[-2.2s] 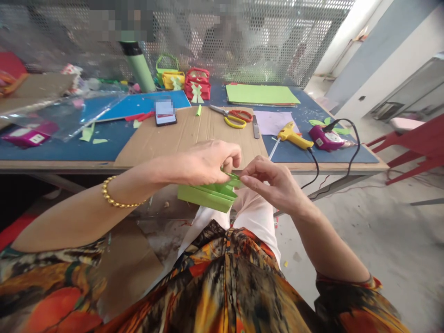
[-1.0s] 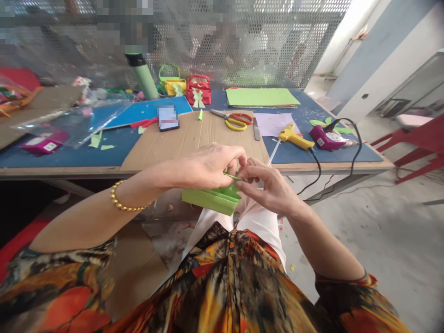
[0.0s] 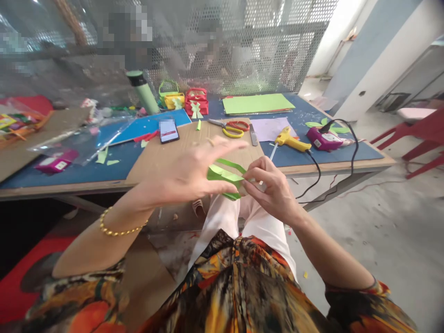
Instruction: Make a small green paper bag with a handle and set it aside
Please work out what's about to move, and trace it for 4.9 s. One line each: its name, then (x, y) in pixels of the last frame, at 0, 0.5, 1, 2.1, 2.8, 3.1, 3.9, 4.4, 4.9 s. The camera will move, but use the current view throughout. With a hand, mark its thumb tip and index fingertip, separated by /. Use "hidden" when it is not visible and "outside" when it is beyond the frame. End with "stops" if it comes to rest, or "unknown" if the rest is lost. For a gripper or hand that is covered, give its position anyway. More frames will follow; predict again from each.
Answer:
small green paper bag with handle: (227, 180) (225, 187) (221, 195) (228, 227) (232, 233) stops
left hand: (232, 184)/(240, 153) (216, 193)/(216, 182) (218, 193)/(215, 191) (226, 238)/(222, 227) (233, 246)/(226, 220) (231, 247)/(222, 212) (226, 235)/(210, 220) (225, 230)/(211, 226) (223, 235)/(211, 233)
right hand: (242, 180)/(242, 186) (246, 184)/(247, 190) (254, 189)/(251, 190) (264, 214)/(255, 216) (238, 222)/(233, 220) (239, 220)/(235, 221) stops

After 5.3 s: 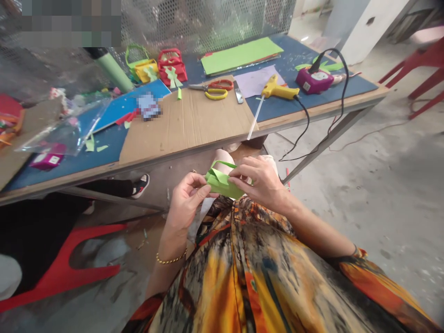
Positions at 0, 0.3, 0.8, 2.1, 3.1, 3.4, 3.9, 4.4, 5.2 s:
small green paper bag with handle: (225, 183) (224, 179) (223, 179) (223, 182) (221, 180) (220, 179) (217, 175) (220, 177) (222, 175)
left hand: (213, 185)/(204, 185) (215, 181)/(207, 179) (217, 178)/(207, 178) (218, 180)/(206, 173) (217, 174)/(206, 171) (217, 175)/(206, 171) (220, 179)/(211, 176) (221, 182)/(218, 178) (225, 184)/(218, 174)

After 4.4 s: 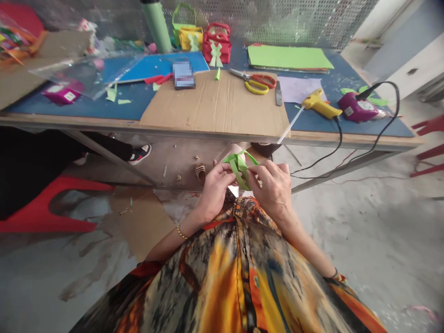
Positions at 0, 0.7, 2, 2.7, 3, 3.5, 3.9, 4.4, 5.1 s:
small green paper bag with handle: (239, 169) (242, 168) (238, 172) (236, 169) (236, 170) (239, 170) (241, 171) (244, 153) (243, 105)
left hand: (240, 175)/(237, 170) (243, 178)/(238, 166) (237, 171)/(231, 173) (233, 169)/(227, 172) (231, 169)/(225, 173) (230, 172)/(226, 175) (222, 168)/(214, 153) (236, 146)/(233, 144) (240, 91)/(232, 94)
right hand: (248, 169)/(248, 176) (249, 170)/(249, 179) (259, 174)/(252, 171) (235, 181)/(236, 174) (237, 181)/(238, 174) (240, 180)/(241, 176) (244, 178)/(244, 174) (264, 150)/(253, 135) (262, 70)/(252, 79)

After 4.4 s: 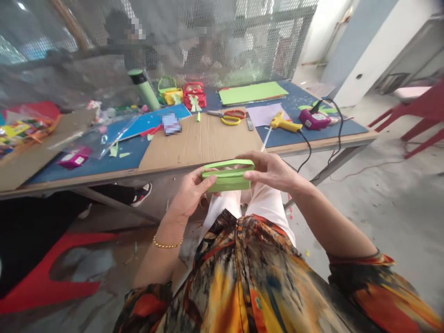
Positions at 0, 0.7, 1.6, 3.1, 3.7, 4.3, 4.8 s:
small green paper bag with handle: (228, 179) (220, 141) (212, 133) (212, 140) stops
left hand: (218, 176)/(218, 173) (213, 134)/(210, 134) (199, 132)/(202, 125) (197, 138)/(200, 133) (195, 137)/(197, 130) (194, 137)/(197, 130) (191, 137)/(193, 131)
right hand: (240, 174)/(233, 162) (225, 117)/(221, 122) (230, 147)/(224, 121) (239, 148)/(230, 136) (239, 153)/(234, 138) stops

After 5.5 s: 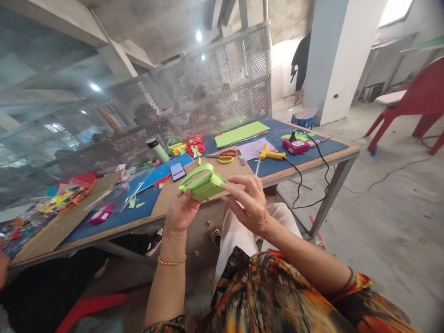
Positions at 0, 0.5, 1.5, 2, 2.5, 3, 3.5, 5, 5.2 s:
small green paper bag with handle: (205, 185) (206, 188) (208, 188) (210, 189) (228, 189) (224, 194) (221, 196) (231, 201) (226, 208)
left hand: (191, 187)/(196, 180) (193, 189)/(199, 178) (195, 188)/(199, 180) (199, 189)/(203, 184) (196, 195)/(198, 187) (214, 211)/(199, 196) (203, 213)/(198, 202) (191, 210)/(197, 205) (199, 212)/(205, 209)
right hand: (226, 196)/(219, 185) (224, 184)/(220, 190) (224, 184)/(226, 191) (226, 185)/(226, 190) (239, 186)/(235, 179) (240, 190)/(236, 182) (238, 192)/(235, 188) (240, 197)/(235, 195) (241, 199)/(235, 197)

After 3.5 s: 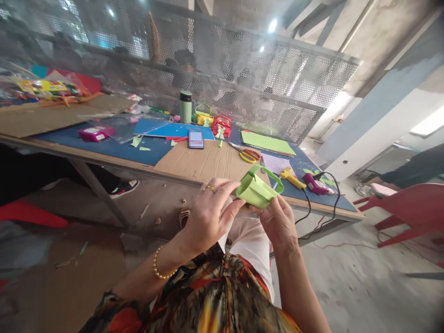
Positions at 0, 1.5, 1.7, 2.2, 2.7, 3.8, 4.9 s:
small green paper bag with handle: (257, 191) (258, 200) (256, 204) (256, 206) (257, 207) (266, 222) (276, 205)
left hand: (241, 198)/(241, 184) (231, 188)/(240, 187) (235, 194)/(242, 195) (238, 200)/(243, 200) (242, 205)/(249, 201) (257, 245)/(240, 254) (258, 228)/(255, 203)
right hand: (271, 196)/(263, 189) (275, 202)/(262, 196) (273, 204)/(259, 198) (274, 203)/(260, 195) (274, 202)/(261, 194) (283, 211)/(274, 198) (297, 205)/(289, 196)

